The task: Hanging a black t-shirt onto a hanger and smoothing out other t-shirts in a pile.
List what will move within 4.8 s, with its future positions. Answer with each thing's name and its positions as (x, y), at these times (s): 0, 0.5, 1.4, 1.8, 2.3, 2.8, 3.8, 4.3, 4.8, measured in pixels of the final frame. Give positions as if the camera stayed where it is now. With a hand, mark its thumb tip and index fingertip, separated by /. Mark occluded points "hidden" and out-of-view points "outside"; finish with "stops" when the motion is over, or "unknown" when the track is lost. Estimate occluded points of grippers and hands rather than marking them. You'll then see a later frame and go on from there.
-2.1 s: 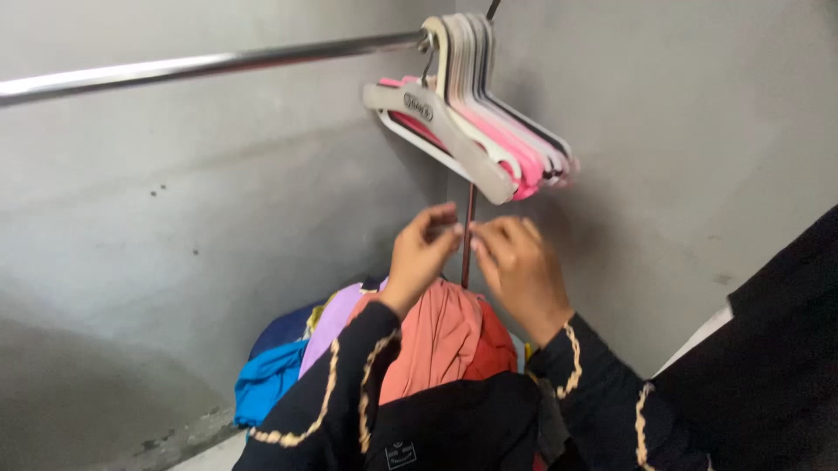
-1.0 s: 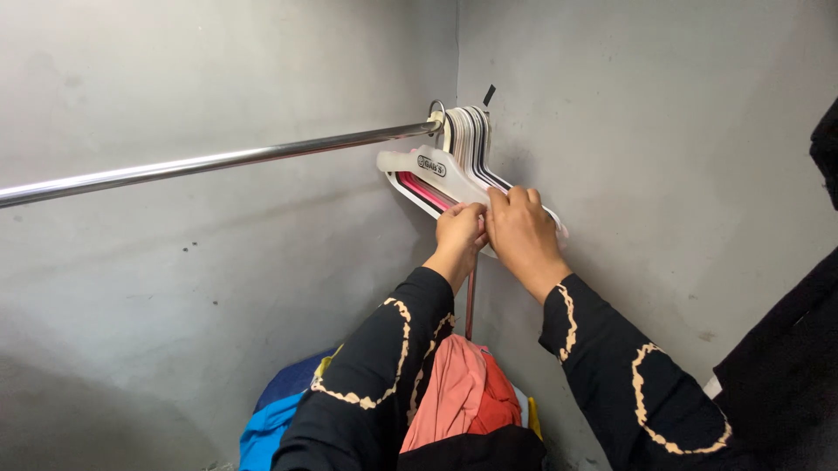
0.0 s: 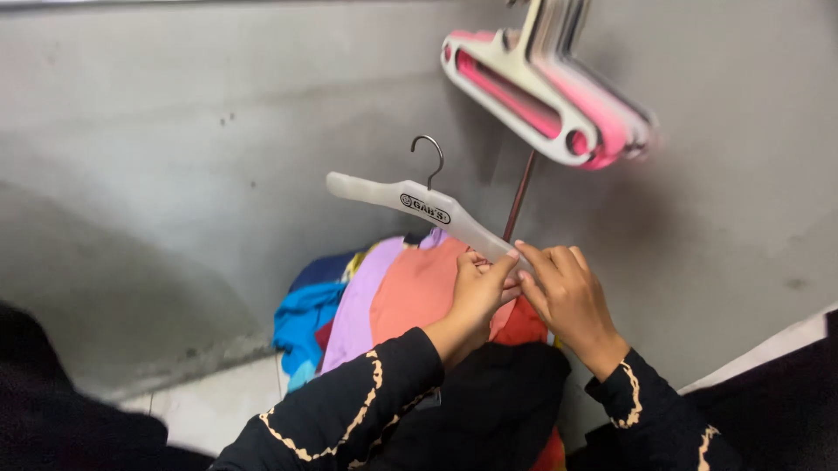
translucent white hanger with metal hook: (426, 208) (373, 311) (381, 342) (385, 347) (408, 358) (407, 362) (430, 374) (478, 377) (474, 385)
black t-shirt: (484, 406) (484, 406) (484, 406) (484, 406) (484, 406) (484, 406) (363, 446) (331, 439) (326, 433)
left hand: (515, 251)/(487, 256) (459, 338)/(438, 339) (370, 363)/(356, 340) (340, 358)/(339, 337) (366, 373)/(364, 355) (367, 376)/(361, 361) (358, 467)/(366, 436) (335, 445)/(336, 435) (337, 436)/(337, 429)
right hand: (520, 276)/(518, 247) (465, 356)/(460, 332) (466, 368)/(460, 349) (471, 364)/(465, 344) (433, 367)/(435, 342) (426, 368)/(433, 350) (462, 379)/(461, 357) (510, 384)/(506, 364) (507, 393)/(502, 374)

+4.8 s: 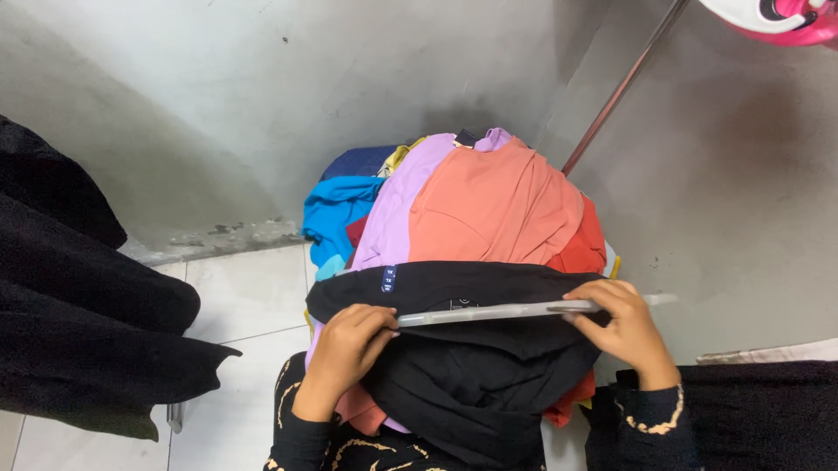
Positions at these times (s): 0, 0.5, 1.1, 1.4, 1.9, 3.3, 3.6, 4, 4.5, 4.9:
translucent white hanger with metal hook: (543, 309) (487, 309) (456, 311) (446, 311) (439, 310) (458, 309) (457, 310) (430, 318) (432, 326) (441, 325)
left hand: (390, 336)/(391, 329) (398, 330)/(401, 323) (402, 324)/(404, 316) (408, 323)/(411, 315) (416, 316)/(420, 316) (400, 326)/(413, 294) (403, 329)/(414, 292) (405, 329)/(405, 295) (418, 335)/(418, 315) (442, 338)/(431, 323)
right hand: (571, 321)/(571, 301) (519, 320)/(511, 299) (483, 319)/(477, 300) (475, 319)/(469, 301) (466, 321)/(465, 304) (486, 325)/(483, 302) (481, 328)/(478, 301) (465, 331)/(461, 311) (463, 341)/(458, 319) (471, 343)/(466, 319)

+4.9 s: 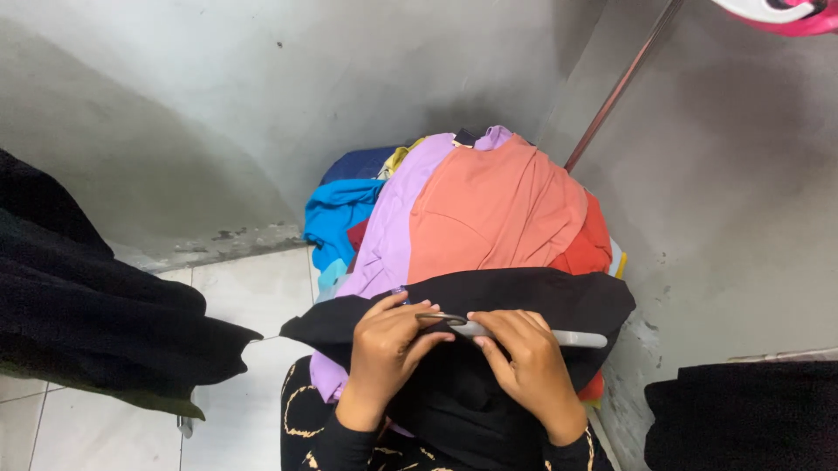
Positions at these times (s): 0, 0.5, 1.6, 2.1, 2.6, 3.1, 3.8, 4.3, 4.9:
translucent white hanger with metal hook: (448, 324) (461, 316) (550, 300) (550, 305) (558, 299) (544, 305) (503, 306) (449, 320) (416, 302)
left hand: (449, 338)/(438, 323) (446, 340)/(435, 303) (389, 342)/(379, 317) (366, 328)/(363, 325) (385, 350)/(375, 314) (387, 343)/(380, 313) (410, 350)/(400, 288) (428, 356)/(418, 314) (398, 340)/(380, 306)
right hand: (479, 342)/(473, 318) (478, 334)/(487, 311) (558, 316)/(562, 295) (560, 322)/(562, 303) (561, 317)/(569, 296) (547, 316)/(551, 296) (525, 316)/(518, 293) (483, 329)/(476, 307) (485, 332)/(494, 306)

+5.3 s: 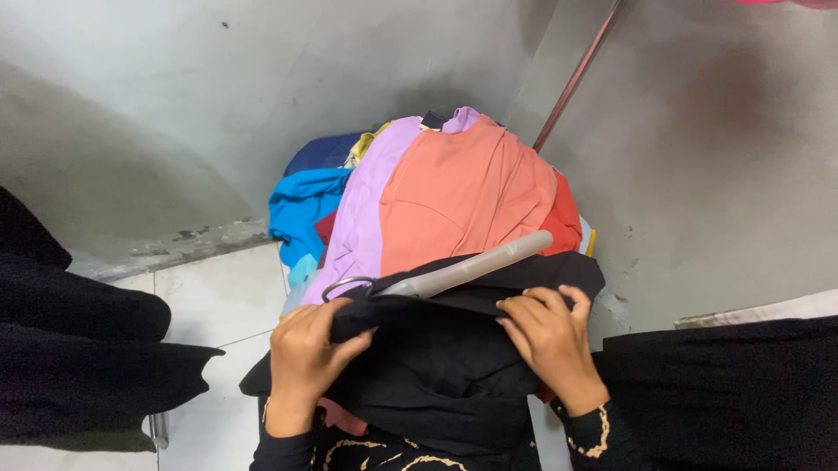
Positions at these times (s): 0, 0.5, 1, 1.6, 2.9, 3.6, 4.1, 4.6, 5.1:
translucent white hanger with metal hook: (390, 292) (398, 307) (400, 310) (420, 318) (446, 324) (470, 315) (455, 201) (446, 174) (444, 173)
black t-shirt: (429, 360) (438, 360) (439, 360) (439, 368) (437, 373) (448, 368) (445, 308) (448, 290) (445, 299)
left hand: (366, 334)/(347, 301) (365, 352)/(355, 312) (367, 357)/(358, 316) (375, 362)/(367, 319) (371, 361)/(363, 329) (372, 342)/(349, 319) (369, 233)/(345, 204) (383, 203)/(364, 182) (456, 268)/(436, 214)
right hand: (505, 319)/(502, 302) (545, 309)/(561, 291) (550, 311)/(568, 297) (513, 318)/(532, 268) (508, 328)/(514, 299) (527, 324)/(542, 289) (511, 226)/(530, 195) (484, 197)/(500, 174) (445, 233)/(452, 201)

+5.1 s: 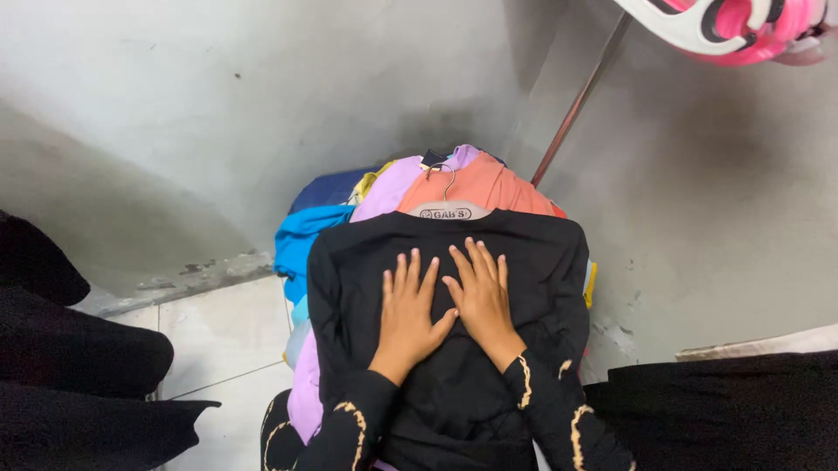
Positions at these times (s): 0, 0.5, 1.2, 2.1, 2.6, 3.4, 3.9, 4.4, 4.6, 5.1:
left hand: (457, 315)/(436, 263) (455, 361)/(420, 295) (451, 297)/(424, 254) (452, 301)/(425, 257) (414, 322)/(380, 283) (424, 338)/(396, 295) (477, 346)/(441, 289) (419, 319)/(393, 277) (419, 318)/(390, 276) (466, 363)/(430, 303)
right hand: (445, 280)/(451, 249) (454, 330)/(474, 285) (444, 289)/(452, 255) (456, 264)/(476, 229) (479, 298)/(510, 266) (460, 329)/(494, 285) (440, 313)/(448, 278) (473, 304)/(498, 263) (471, 299)/(495, 263) (435, 335)/(450, 292)

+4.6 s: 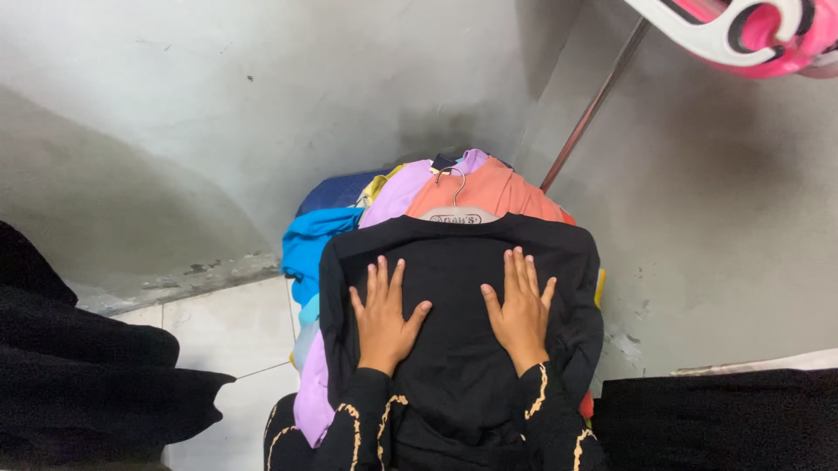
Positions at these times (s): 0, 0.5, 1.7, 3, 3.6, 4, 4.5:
translucent white hanger with metal hook: (457, 217) (457, 217) (465, 222) (474, 291) (426, 247) (450, 194) (448, 207)
black t-shirt: (460, 339) (460, 339) (472, 339) (495, 391) (514, 335) (495, 294) (479, 302)
left hand: (431, 304)/(402, 262) (479, 350)/(443, 290) (517, 268)/(458, 245) (419, 371)/(470, 327) (371, 289)/(407, 246) (412, 209)/(414, 167) (458, 452)/(479, 372)
right hand: (483, 287)/(507, 252) (446, 322)/(463, 280) (530, 249)/(525, 214) (574, 187)/(563, 163) (689, 317)/(669, 270) (595, 235)/(617, 209) (543, 381)/(534, 313)

